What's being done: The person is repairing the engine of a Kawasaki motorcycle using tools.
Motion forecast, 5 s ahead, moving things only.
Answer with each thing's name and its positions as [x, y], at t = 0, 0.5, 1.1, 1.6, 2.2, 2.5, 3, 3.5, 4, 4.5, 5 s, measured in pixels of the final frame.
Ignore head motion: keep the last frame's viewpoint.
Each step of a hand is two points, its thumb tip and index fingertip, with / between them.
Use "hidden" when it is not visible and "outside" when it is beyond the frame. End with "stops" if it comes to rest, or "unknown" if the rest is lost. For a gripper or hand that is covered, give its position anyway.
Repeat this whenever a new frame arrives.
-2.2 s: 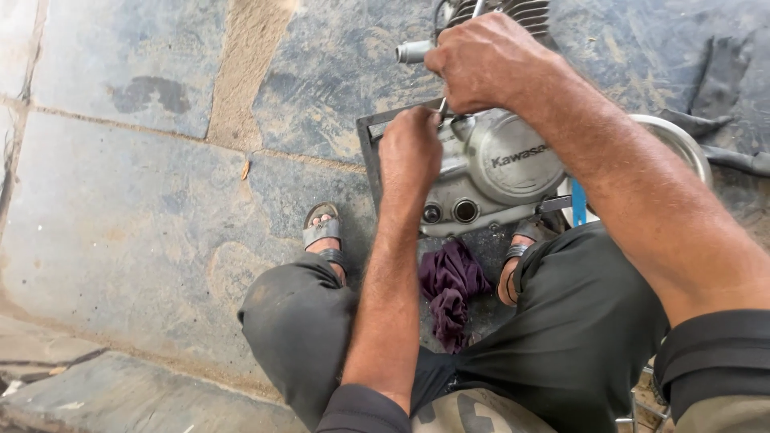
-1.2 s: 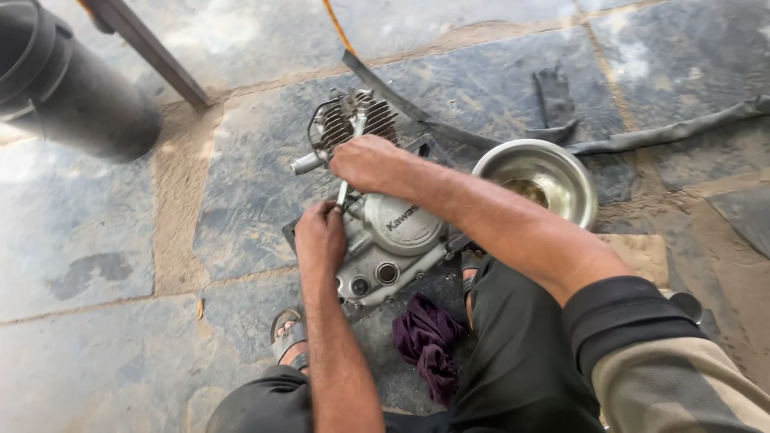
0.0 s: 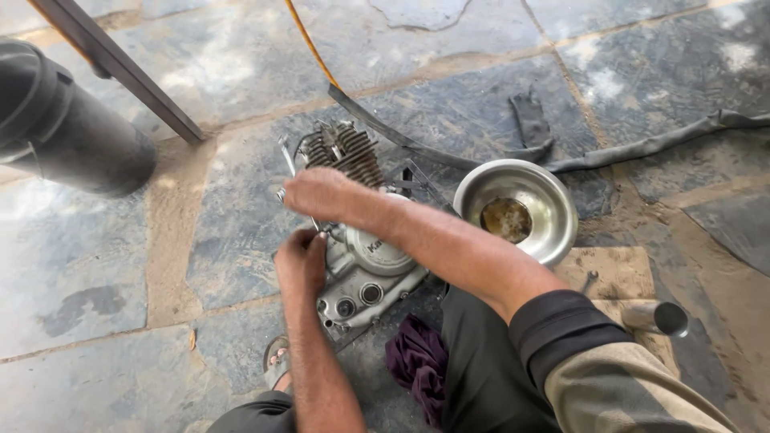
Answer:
silver ring spanner: [301, 186] [337, 186] [274, 207] [317, 187] [329, 190] [297, 189] [308, 191] [270, 191] [328, 189] [264, 197] [265, 195]
left hand: [319, 234]/[318, 232] [314, 237]/[315, 233] [316, 238]/[317, 249] [313, 236]/[314, 233] [306, 242]/[306, 238] [308, 238]/[308, 234] [310, 237]/[307, 234] [306, 238]/[305, 239] [305, 239]/[303, 238] [303, 231]/[300, 239] [297, 240]/[296, 243]
right hand: [314, 204]/[311, 203] [325, 208]/[325, 204] [302, 227]/[297, 226] [322, 203]/[320, 204] [322, 213]/[319, 205] [311, 207]/[306, 202] [315, 210]/[315, 205] [298, 220]/[292, 218] [318, 210]/[319, 205] [296, 226]/[286, 222] [291, 226]/[280, 225]

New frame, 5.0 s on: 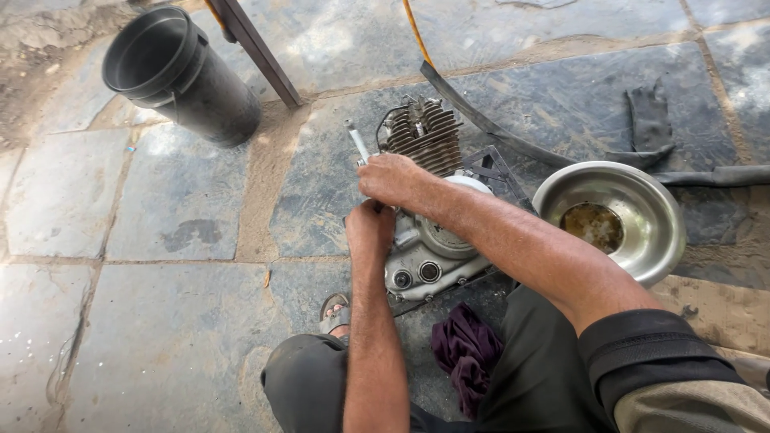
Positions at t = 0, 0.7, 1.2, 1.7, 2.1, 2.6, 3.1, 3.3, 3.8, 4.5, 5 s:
silver ring spanner: [366, 159] [366, 160] [419, 163] [371, 154] [360, 169] [361, 169] [407, 156] [380, 158] [421, 162] [377, 176] [376, 149]
right hand: [384, 192]/[374, 189] [386, 190]/[378, 186] [404, 180]/[403, 175] [383, 184]/[377, 180] [377, 203]/[370, 201] [381, 199]/[376, 197] [408, 182]/[404, 178] [391, 185]/[387, 182] [409, 187]/[406, 176] [389, 190]/[386, 184] [372, 180]/[371, 180]

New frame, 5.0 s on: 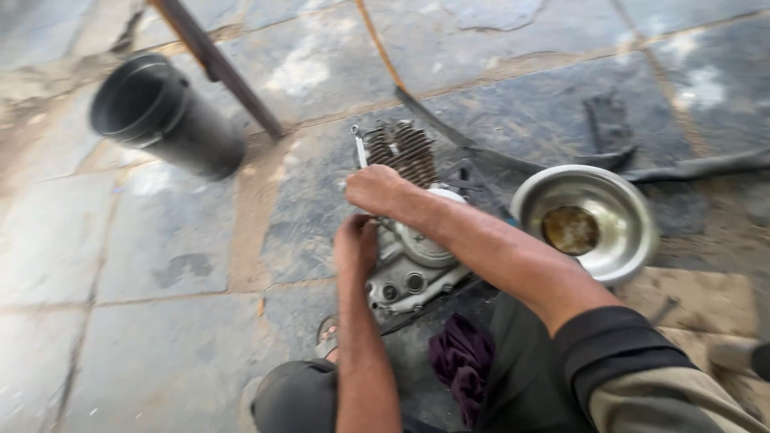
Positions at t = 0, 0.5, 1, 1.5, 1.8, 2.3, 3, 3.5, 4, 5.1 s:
silver ring spanner: [365, 171] [354, 185] [401, 181] [391, 183] [377, 174] [366, 185] [338, 195] [399, 179] [342, 198] [364, 186]
left hand: [368, 223]/[367, 220] [371, 224]/[369, 232] [379, 226]/[380, 223] [381, 224]/[378, 223] [379, 217]/[380, 218] [385, 219]/[382, 227] [374, 223]/[370, 229] [379, 225]/[382, 219] [379, 225]/[376, 233] [381, 223]/[376, 228]
right hand: [363, 201]/[363, 200] [364, 217]/[364, 215] [393, 203]/[390, 198] [392, 212]/[385, 199] [381, 203]/[378, 192] [371, 207]/[369, 204] [360, 217]/[354, 215] [394, 205]/[390, 196] [370, 223]/[362, 220] [374, 216]/[368, 215]

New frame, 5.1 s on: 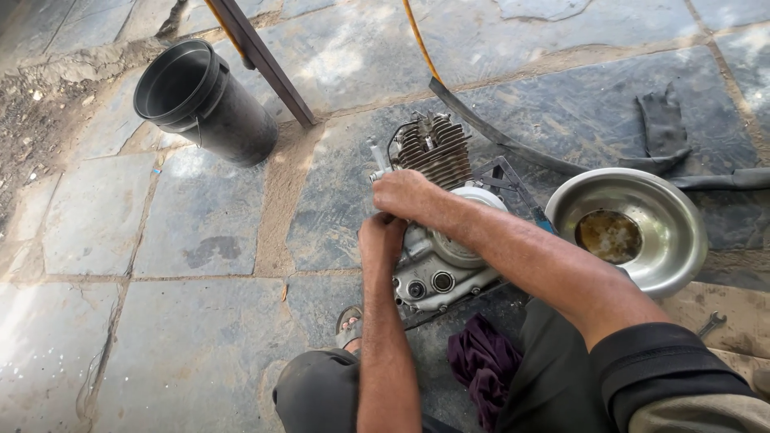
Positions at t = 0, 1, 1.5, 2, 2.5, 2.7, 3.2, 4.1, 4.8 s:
silver ring spanner: [387, 178] [383, 174] [405, 170] [420, 173] [387, 157] [366, 173] [400, 159] [438, 179] [425, 188]
left hand: [403, 216]/[398, 220] [403, 220]/[401, 218] [403, 215]/[404, 212] [400, 211]/[399, 209] [399, 204]/[396, 205] [397, 209]/[390, 217] [395, 208]/[397, 207] [404, 211]/[407, 208] [406, 211]/[409, 208]
right hand: [396, 209]/[389, 207] [401, 202]/[391, 201] [413, 189]/[410, 185] [408, 193]/[406, 190] [390, 190]/[391, 192] [376, 201]/[376, 201] [405, 187]/[401, 182] [433, 192]/[428, 190] [454, 220]/[416, 178]

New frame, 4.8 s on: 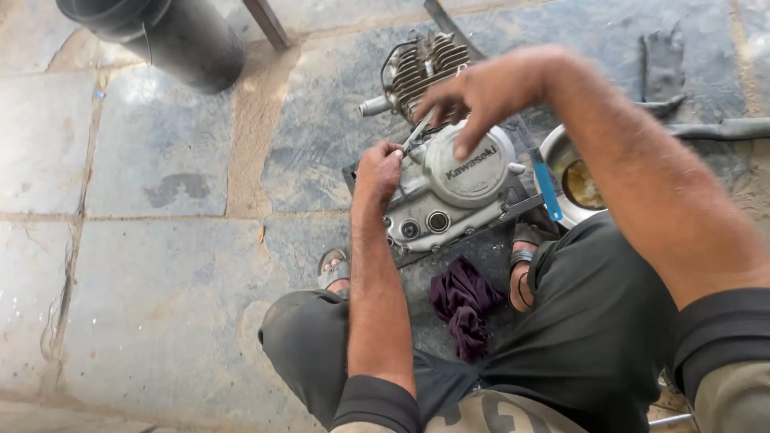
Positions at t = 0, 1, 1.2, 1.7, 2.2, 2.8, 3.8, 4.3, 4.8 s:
silver ring spanner: [423, 124] [434, 104] [438, 111] [440, 95] [434, 94] [432, 111] [422, 100] [389, 96] [432, 104]
right hand: [462, 159]/[417, 109] [512, 200]/[460, 122] [510, 208]/[455, 125] [485, 210]/[652, 37] [455, 126]/[465, 24] [449, 110]/[436, 108] [427, 120]/[424, 111] [406, 117]/[396, 112] [418, 119]/[417, 113]

